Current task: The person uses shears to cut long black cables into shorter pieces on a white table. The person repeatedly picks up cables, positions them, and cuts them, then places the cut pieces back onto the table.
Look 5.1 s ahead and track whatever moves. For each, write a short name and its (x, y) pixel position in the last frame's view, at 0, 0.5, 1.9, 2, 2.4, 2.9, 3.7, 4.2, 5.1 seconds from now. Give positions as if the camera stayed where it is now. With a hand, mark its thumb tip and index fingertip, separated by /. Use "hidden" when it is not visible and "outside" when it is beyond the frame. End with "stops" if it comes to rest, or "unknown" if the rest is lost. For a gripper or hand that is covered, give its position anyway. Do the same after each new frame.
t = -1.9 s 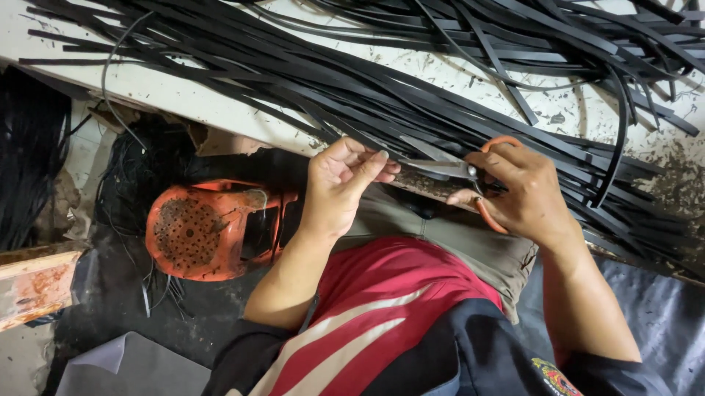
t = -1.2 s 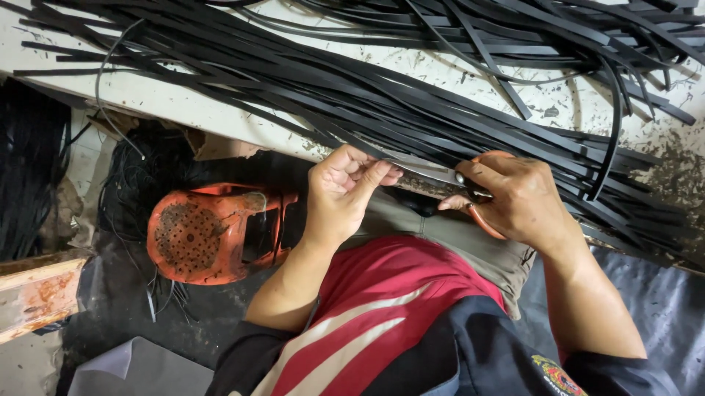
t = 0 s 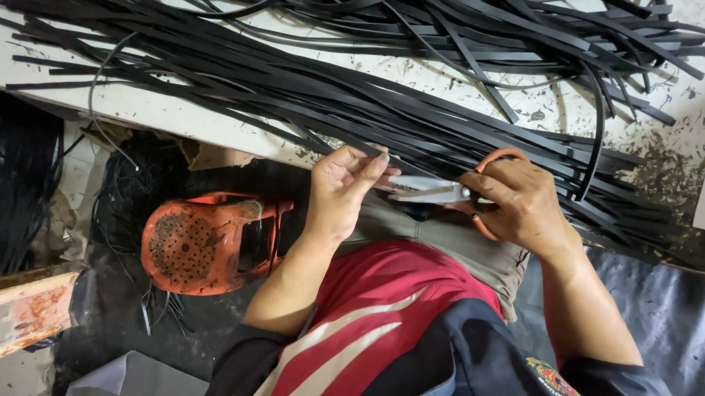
orange-handled metal shears: (463, 191) (461, 184) (473, 190) (476, 185) (483, 178) (497, 163) (492, 186) (476, 183) (466, 187)
long flat black strip: (386, 162) (393, 175) (402, 178) (407, 176) (419, 179) (421, 176) (402, 157) (422, 170) (411, 176)
left hand: (384, 161)/(384, 156) (399, 178)/(400, 176) (402, 182)/(402, 184) (408, 185)/(407, 185) (420, 186)/(420, 188) (419, 186)/(420, 189) (388, 156)/(390, 155) (407, 168)/(407, 167) (408, 175)/(408, 173)
right hand: (451, 196)/(461, 180) (441, 207)/(457, 175) (452, 223)/(469, 180) (451, 213)/(470, 172) (448, 215)/(479, 168) (455, 193)/(504, 156) (477, 206)/(483, 184) (454, 197)/(461, 177) (448, 209)/(465, 180)

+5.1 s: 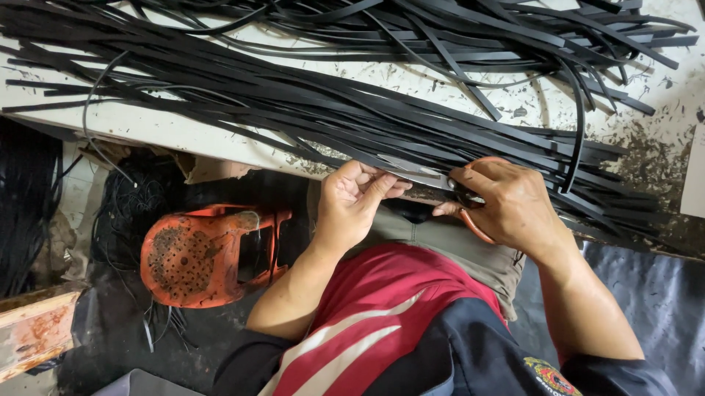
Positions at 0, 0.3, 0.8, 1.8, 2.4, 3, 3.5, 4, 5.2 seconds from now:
orange-handled metal shears: (452, 185) (451, 185) (451, 185) (460, 181) (465, 172) (477, 188) (497, 168) (519, 161) (521, 157)
long flat black strip: (397, 176) (396, 176) (398, 176) (381, 148) (408, 153) (360, 117) (343, 111) (254, 97) (280, 103)
left hand: (394, 175)/(394, 173) (394, 177)/(393, 175) (395, 177)/(394, 174) (368, 147)/(370, 145) (385, 145)/(384, 143) (316, 96)/(318, 101) (322, 104)/(322, 110) (317, 97)/(324, 93) (399, 132)/(404, 125)
right hand: (435, 207)/(450, 178) (437, 207)/(451, 181) (437, 209)/(449, 182) (450, 202)/(449, 180) (447, 191)/(447, 175) (451, 206)/(455, 189) (465, 186)/(476, 177) (475, 178)/(494, 170) (482, 173)/(498, 159)

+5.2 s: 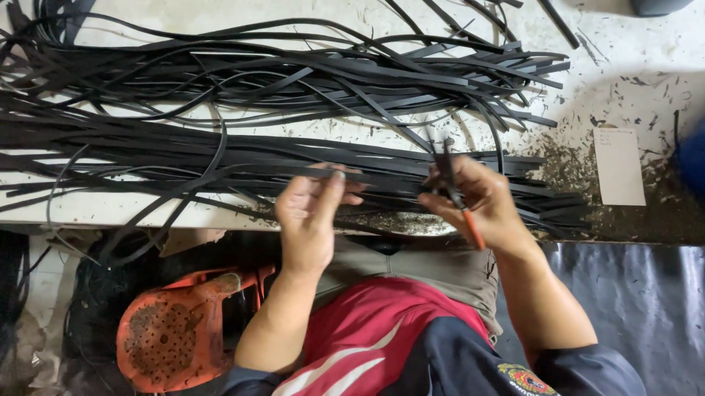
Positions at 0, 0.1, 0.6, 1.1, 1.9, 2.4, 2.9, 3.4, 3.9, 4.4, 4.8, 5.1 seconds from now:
orange-handled metal shears: (449, 183) (465, 178) (448, 183) (432, 163) (437, 158) (429, 128) (434, 73) (406, 80) stops
long flat black strip: (237, 171) (225, 178) (248, 183) (273, 185) (307, 152) (272, 136) (221, 51) (240, 68) (232, 73) hidden hidden hidden
left hand: (340, 180)/(344, 173) (321, 176)/(324, 166) (314, 176)/(309, 165) (339, 172)/(332, 166) (276, 165)/(279, 154) (154, 136)/(179, 131) outside (158, 63)/(112, 67) (42, 61)/outside (204, 52)/(185, 36) (272, 223)/(397, 254) (335, 322)/(445, 327)
right hand: (422, 202)/(431, 188) (432, 196)/(445, 182) (428, 194)/(436, 179) (412, 172)/(433, 150) (403, 176)/(415, 164) (417, 135)/(422, 119) (422, 78)/(429, 65) (407, 86)/(405, 72) (408, 88)/(405, 71) (411, 92)/(408, 73) (412, 101)/(407, 77) (404, 100)/(406, 76)

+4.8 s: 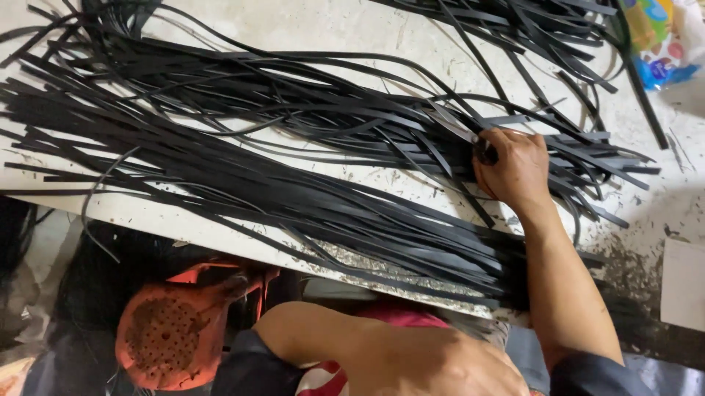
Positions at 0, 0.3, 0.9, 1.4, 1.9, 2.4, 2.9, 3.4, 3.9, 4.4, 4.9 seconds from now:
orange-handled metal shears: (478, 142) (478, 145) (497, 178) (502, 248) (552, 281) (534, 293) (504, 302) (524, 300) (552, 286) (572, 291) (600, 268)
long flat black strip: hidden hidden hidden (347, 284) (361, 287) (399, 315) (385, 283) (380, 273) (403, 293) (443, 305) (462, 288)
left hand: outside outside outside (459, 322)/(455, 309) (440, 306)/(441, 293) (434, 338)/(440, 328) (419, 307)/(422, 299) (444, 299)/(440, 286) (484, 322)/(494, 309) (483, 314)/(489, 305) (467, 300)/(479, 293)
right hand: (477, 162)/(479, 139) (471, 162)/(480, 139) (491, 191)/(501, 174) (486, 257)/(500, 240) (526, 288)/(542, 274) (491, 293)/(511, 282) (468, 319)/(482, 303) (488, 311)/(501, 296) (502, 294)/(529, 287) (508, 304)/(538, 293) (548, 268)/(570, 262)

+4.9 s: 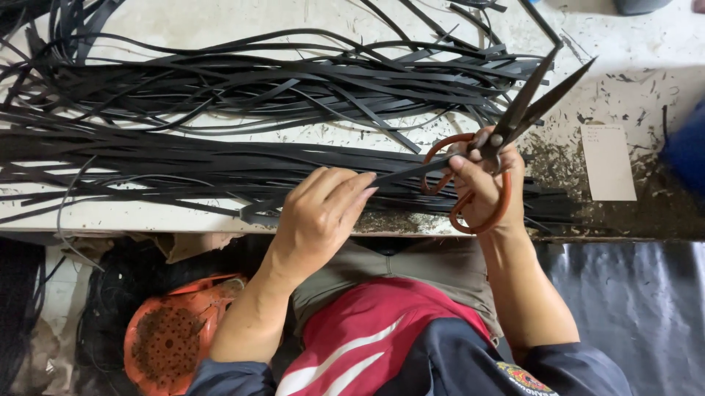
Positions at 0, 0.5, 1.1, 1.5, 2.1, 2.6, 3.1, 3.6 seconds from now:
orange-handled metal shears: (493, 143) (510, 133) (505, 127) (457, 155) (489, 143) (493, 140) (466, 161) (446, 174)
long flat black strip: (369, 184) (364, 181) (381, 192) (393, 185) (376, 187) (374, 181) (379, 186) (385, 181)
left hand: (372, 190)/(379, 180) (363, 189)/(367, 177) (377, 189)/(387, 203) (397, 185)/(406, 198) (371, 189)/(381, 189) (368, 185)/(377, 178) (380, 193)/(386, 180) (383, 194)/(383, 178)
right hand: (452, 157)/(472, 148) (471, 146)/(488, 135) (477, 135)/(485, 129) (416, 168)/(436, 155) (436, 147)/(469, 137) (437, 145)/(470, 139) (409, 167)/(442, 156) (412, 174)/(436, 162)

